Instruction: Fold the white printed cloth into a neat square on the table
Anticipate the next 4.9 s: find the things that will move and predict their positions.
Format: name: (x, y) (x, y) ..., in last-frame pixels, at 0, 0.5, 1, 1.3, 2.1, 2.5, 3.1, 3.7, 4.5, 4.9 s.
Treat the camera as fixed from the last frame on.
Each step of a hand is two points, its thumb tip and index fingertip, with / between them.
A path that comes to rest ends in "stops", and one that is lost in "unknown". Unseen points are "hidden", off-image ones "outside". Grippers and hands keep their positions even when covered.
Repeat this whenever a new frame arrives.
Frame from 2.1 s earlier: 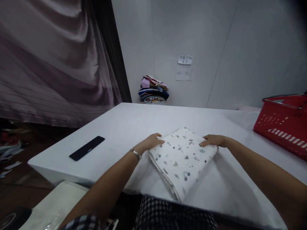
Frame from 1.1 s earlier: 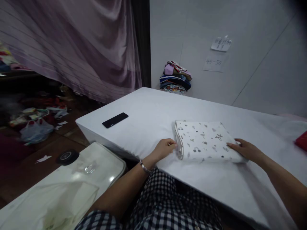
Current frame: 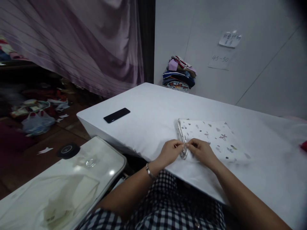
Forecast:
left hand: (183, 145)/(185, 148) (183, 128)/(182, 133) (179, 126)/(180, 126) (181, 130)/(181, 129) (184, 132)/(182, 134) (180, 126)/(179, 131) (183, 121)/(181, 120) (188, 122)/(190, 120) (181, 117)/(180, 115) (198, 126)/(193, 118)
right hand: (187, 144)/(189, 149) (185, 144)/(186, 149) (185, 139)/(188, 141) (188, 138)/(189, 143) (190, 135)/(192, 142) (186, 140)/(184, 143) (224, 127)/(227, 124) (223, 124)/(224, 119) (222, 122)/(221, 121) (211, 126)/(211, 119)

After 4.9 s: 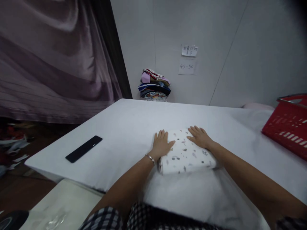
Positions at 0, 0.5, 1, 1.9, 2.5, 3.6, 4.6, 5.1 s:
left hand: (176, 141)/(170, 132) (175, 142)/(168, 133) (157, 143)/(158, 143) (167, 180)/(162, 175) (165, 183)/(166, 179) (162, 175)/(163, 181) (163, 141)/(155, 138) (164, 139)/(154, 137)
right hand: (188, 137)/(188, 128) (192, 142)/(191, 133) (183, 157)/(179, 147) (171, 166)/(166, 158) (160, 161)/(167, 164) (165, 159)/(165, 161) (176, 154)/(175, 151) (203, 143)/(206, 139)

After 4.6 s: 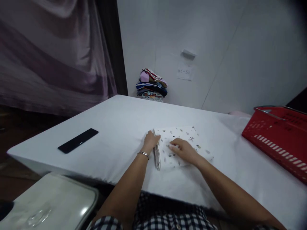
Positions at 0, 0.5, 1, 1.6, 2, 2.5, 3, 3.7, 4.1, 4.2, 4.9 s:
white printed cloth: (179, 146) (180, 147) (180, 147) (180, 140) (176, 141) (176, 137) (176, 137) (178, 137) (176, 137) stops
left hand: (160, 136)/(152, 133) (160, 135)/(151, 132) (161, 134)/(152, 130) (163, 121)/(156, 113) (166, 123)/(163, 116) (204, 141)/(200, 130) (197, 135)/(199, 129) (200, 134)/(200, 129) unknown
right hand: (172, 146)/(171, 144) (195, 140)/(198, 137) (198, 135)/(199, 134) (200, 137)/(203, 132) unknown

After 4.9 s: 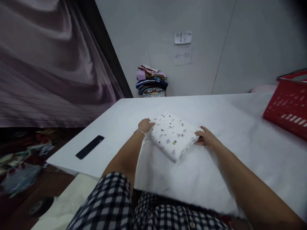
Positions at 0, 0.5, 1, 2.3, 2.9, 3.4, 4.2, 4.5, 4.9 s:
white printed cloth: (173, 135) (172, 133) (172, 136) (170, 142) stops
left hand: (156, 123)/(151, 122) (184, 155)/(180, 146) (174, 160)/(174, 154) (181, 121)/(177, 126) (177, 123)/(177, 125) (184, 122)/(179, 126) (176, 125)/(177, 127) (176, 125)/(177, 127) (180, 123)/(178, 126)
right hand: (195, 133)/(201, 127) (194, 131)/(196, 135) (196, 134)/(196, 135) (189, 144)/(185, 135) (190, 142)/(187, 135) (189, 142)/(186, 133) (189, 128)/(188, 130) (184, 129)/(185, 131) (181, 127)/(180, 129)

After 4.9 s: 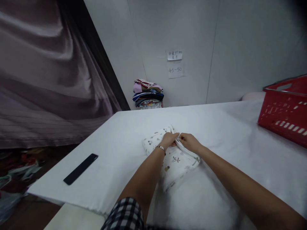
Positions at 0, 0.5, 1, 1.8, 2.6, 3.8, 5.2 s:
right hand: (180, 140)/(179, 142) (183, 141)/(184, 141) (178, 139)/(177, 141) (180, 141)/(181, 141) (176, 139)/(174, 140) (177, 136)/(175, 137) (179, 135)/(178, 133)

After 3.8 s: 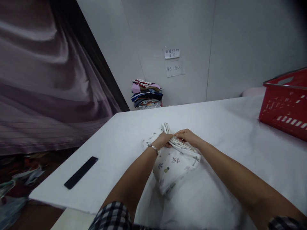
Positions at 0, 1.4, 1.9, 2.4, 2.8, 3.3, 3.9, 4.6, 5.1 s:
white printed cloth: (171, 157) (175, 157) (175, 157) (175, 156) (172, 160) (168, 125) (174, 150) stops
right hand: (176, 136)/(175, 137) (179, 135)/(178, 133) (178, 138)/(179, 131) (181, 140)/(177, 125) (174, 139)/(165, 128) (174, 111)/(165, 105) (183, 169)/(171, 162) (188, 165)/(185, 162) (183, 163)/(181, 163)

